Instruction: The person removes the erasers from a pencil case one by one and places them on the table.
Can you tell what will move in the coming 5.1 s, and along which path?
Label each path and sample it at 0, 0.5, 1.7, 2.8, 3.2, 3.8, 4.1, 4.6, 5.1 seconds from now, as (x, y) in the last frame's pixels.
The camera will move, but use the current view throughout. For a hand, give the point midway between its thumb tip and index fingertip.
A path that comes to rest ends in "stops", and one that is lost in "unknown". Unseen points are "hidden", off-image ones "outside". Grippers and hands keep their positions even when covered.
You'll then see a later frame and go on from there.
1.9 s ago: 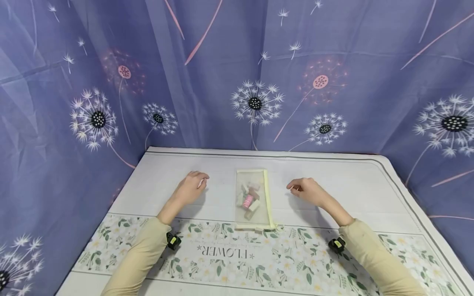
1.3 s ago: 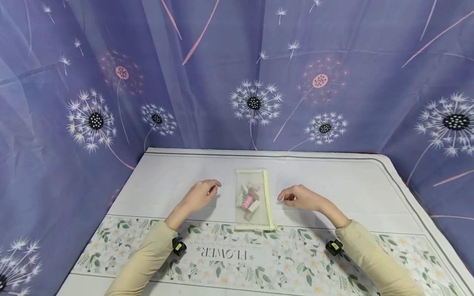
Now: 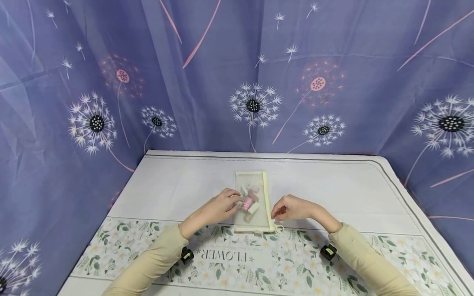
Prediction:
left hand: (244, 203) (252, 209) (271, 225) (268, 231) (267, 232) (268, 233) (268, 232) (269, 231) (275, 229)

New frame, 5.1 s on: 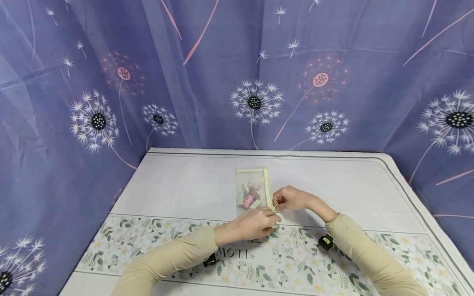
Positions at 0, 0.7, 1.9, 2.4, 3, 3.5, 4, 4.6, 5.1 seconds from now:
right hand: (278, 209) (277, 206) (276, 202) (276, 197) (276, 196) (276, 191) (276, 185) (275, 183) (276, 180)

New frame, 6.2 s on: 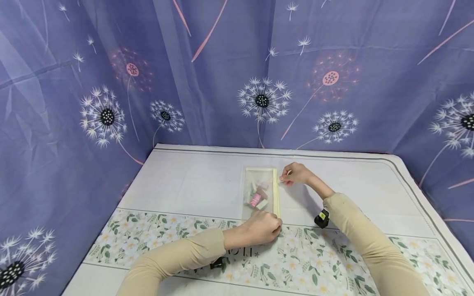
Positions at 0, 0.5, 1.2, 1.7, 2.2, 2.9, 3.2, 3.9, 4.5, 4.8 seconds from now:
right hand: (285, 179) (283, 176) (285, 171) (285, 168) (285, 168) (288, 172) (287, 172) (288, 173) (286, 178) (285, 181)

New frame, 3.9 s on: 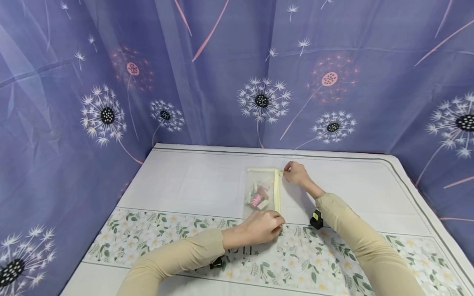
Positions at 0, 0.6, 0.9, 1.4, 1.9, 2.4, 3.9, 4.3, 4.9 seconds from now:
left hand: (283, 227) (284, 226) (283, 222) (283, 214) (284, 214) (284, 214) (284, 206) (283, 204) (280, 201)
right hand: (287, 172) (285, 177) (284, 181) (283, 184) (280, 187) (281, 185) (284, 194) stops

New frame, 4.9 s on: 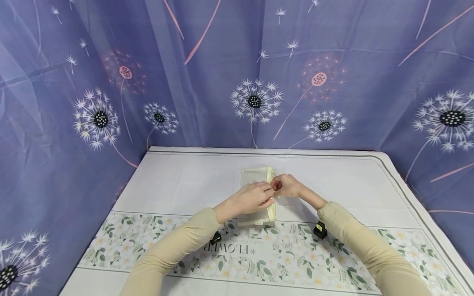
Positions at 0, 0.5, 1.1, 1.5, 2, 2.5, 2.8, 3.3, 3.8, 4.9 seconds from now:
left hand: (274, 200) (271, 198) (267, 195) (265, 193) stops
right hand: (276, 193) (274, 193) (274, 194) (274, 194) (272, 192) (269, 197) (268, 197) (266, 190) (263, 189) (270, 186)

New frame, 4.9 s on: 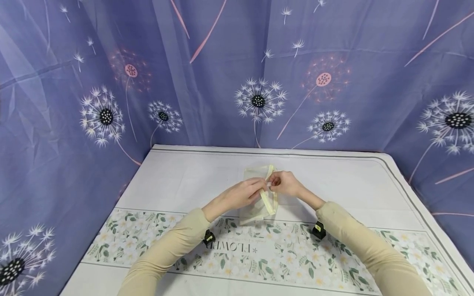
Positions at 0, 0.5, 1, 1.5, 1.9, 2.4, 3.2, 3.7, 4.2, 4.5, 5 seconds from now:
pale pink and white eraser: (269, 185) (271, 184) (272, 185) (274, 186) (275, 186) (277, 186) (280, 187) (283, 187) (284, 188) stops
right hand: (273, 185) (276, 186) (279, 185) (281, 186) (283, 186) (284, 187) (287, 187) (289, 187) (291, 187) (292, 187) (295, 188)

